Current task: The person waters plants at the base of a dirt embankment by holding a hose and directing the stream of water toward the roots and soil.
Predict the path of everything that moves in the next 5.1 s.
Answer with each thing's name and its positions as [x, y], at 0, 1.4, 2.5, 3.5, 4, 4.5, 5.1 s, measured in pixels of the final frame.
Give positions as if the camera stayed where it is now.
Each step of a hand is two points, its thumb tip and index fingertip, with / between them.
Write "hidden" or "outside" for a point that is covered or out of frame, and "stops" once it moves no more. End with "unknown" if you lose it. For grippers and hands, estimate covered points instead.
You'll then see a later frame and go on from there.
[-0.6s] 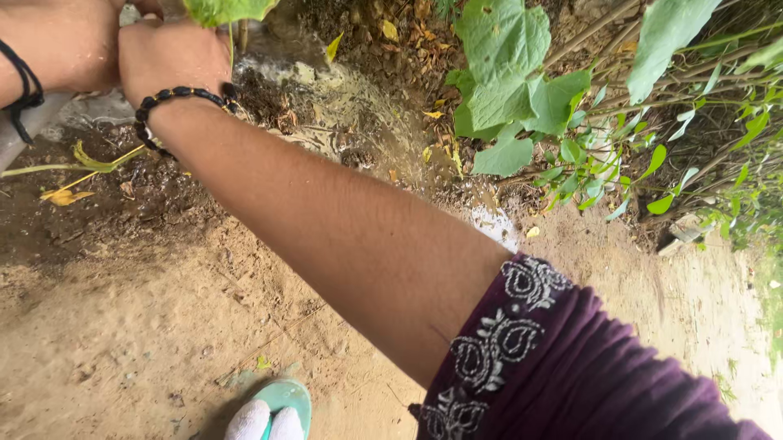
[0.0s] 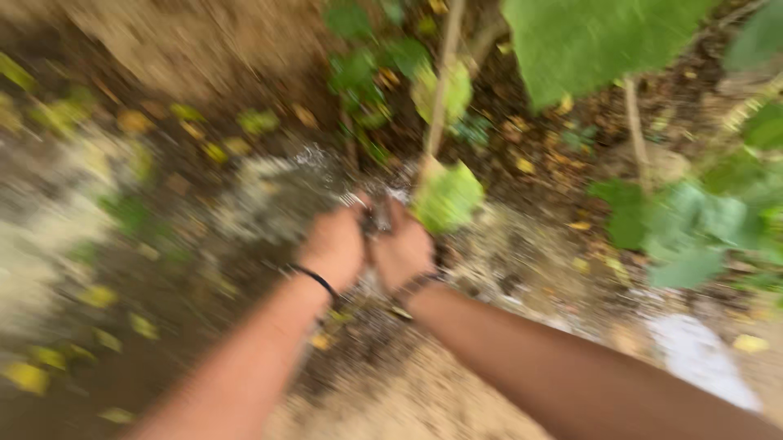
grey garden hose: [371, 222] [334, 235] [337, 241] stops
left hand: [362, 216]/[365, 213] [349, 244]/[334, 221] [348, 253]/[342, 227] [346, 254]/[343, 226] [346, 260]/[343, 234] stops
right hand: [370, 229]/[380, 202] [372, 189]/[362, 185] [390, 247]/[385, 245] [393, 267]/[393, 253] [394, 250]/[393, 250] [392, 259]/[392, 253] [395, 262]/[393, 256]

